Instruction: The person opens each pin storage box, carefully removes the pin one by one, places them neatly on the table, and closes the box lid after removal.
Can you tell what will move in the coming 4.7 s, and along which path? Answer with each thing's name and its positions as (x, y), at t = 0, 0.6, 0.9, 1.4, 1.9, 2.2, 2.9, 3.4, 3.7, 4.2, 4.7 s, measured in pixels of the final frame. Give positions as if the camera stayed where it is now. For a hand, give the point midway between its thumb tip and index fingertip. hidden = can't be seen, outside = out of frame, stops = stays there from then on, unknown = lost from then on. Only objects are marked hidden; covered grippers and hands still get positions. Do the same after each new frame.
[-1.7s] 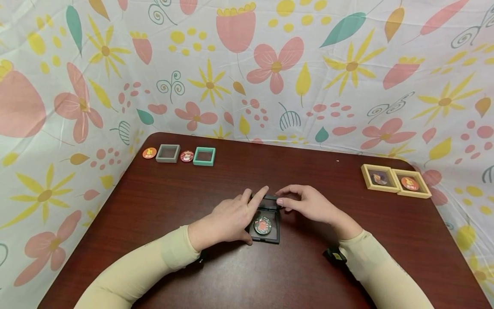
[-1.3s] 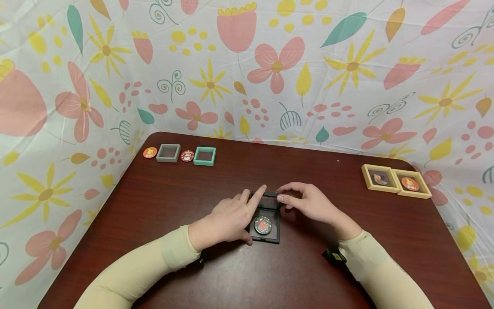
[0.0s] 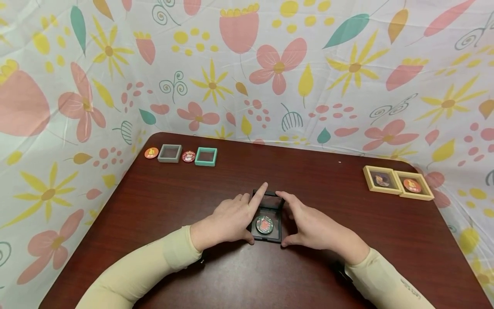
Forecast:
round green pin with red center: (265, 225) (265, 225) (265, 225) (265, 225) (267, 224) (268, 224) (270, 223) (268, 223) (262, 220) (240, 184) (233, 163)
left hand: (269, 214) (270, 212) (269, 213) (264, 221) (273, 229) (275, 229) (275, 227) (272, 225) (271, 221) (252, 186) (242, 165)

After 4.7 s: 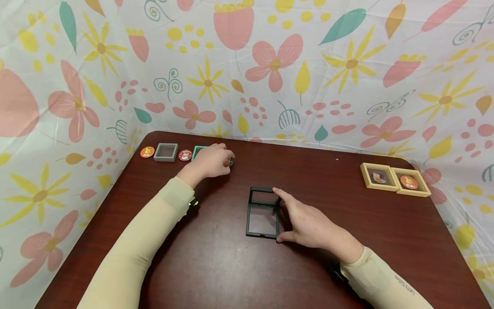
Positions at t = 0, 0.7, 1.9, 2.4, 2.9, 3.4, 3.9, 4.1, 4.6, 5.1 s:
left hand: (239, 164) (234, 160) (246, 155) (263, 171) (266, 188) (264, 195) (265, 204) (265, 210) (264, 220) (263, 223)

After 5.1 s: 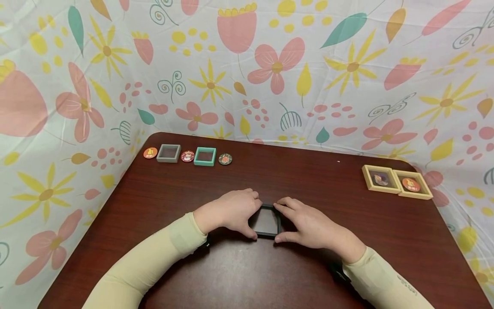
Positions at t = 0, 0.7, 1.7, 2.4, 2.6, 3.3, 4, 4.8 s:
right hand: (281, 221) (281, 219) (281, 220) (302, 199) (337, 179) (382, 172) stops

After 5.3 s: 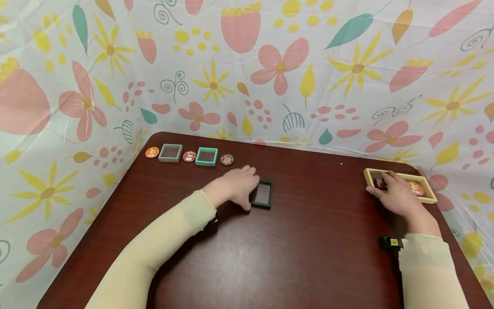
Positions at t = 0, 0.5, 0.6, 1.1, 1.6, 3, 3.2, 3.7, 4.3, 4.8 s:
black hinged display box: (259, 193) (252, 169) (250, 166) stops
yellow hinged display box: (382, 181) (382, 181) (382, 181) (380, 181) (380, 180) (301, 196) (291, 201) (274, 216) (266, 226) (264, 226)
round dark blue character pin: (380, 182) (380, 182) (380, 182) (380, 182) (380, 182) (302, 197) (292, 202) (275, 217) (267, 227) (265, 228)
left hand: (262, 195) (254, 170) (253, 168) (252, 165) (251, 166) (251, 167) (251, 167) (252, 166) stops
right hand: (383, 179) (384, 178) (384, 179) (384, 179) (384, 180) (310, 196) (300, 203) (284, 218) (277, 228) (278, 227)

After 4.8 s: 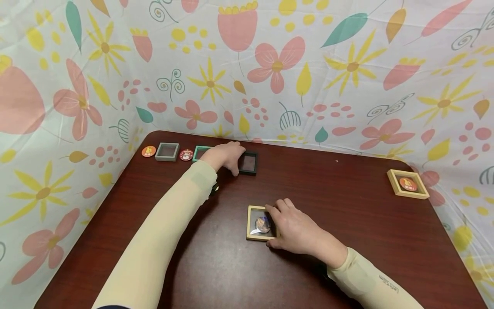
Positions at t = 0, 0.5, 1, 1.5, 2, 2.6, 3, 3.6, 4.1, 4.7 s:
left hand: (250, 160) (260, 163) (259, 214) (263, 224) (262, 228) (262, 229) (262, 230) (263, 223) (270, 221) (272, 219)
right hand: (275, 225) (275, 225) (276, 224) (276, 225) (278, 226) (279, 228) (279, 228) (280, 222) (283, 215) (286, 202)

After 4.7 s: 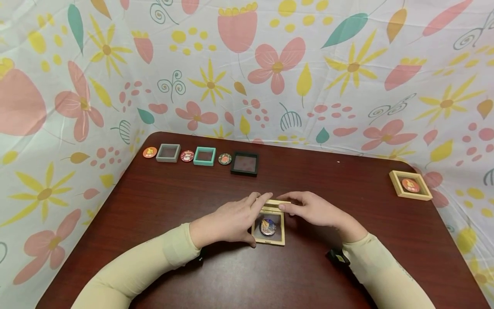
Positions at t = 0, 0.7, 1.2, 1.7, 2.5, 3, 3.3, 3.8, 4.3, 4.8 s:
yellow hinged display box: (269, 223) (269, 220) (269, 220) (269, 220) (268, 214) stops
left hand: (272, 220) (272, 216) (272, 216) (272, 216) (269, 206) (270, 213) (274, 222) (275, 221) (277, 223) (274, 225)
right hand: (286, 203) (287, 195) (290, 213) (290, 221) (289, 215) stops

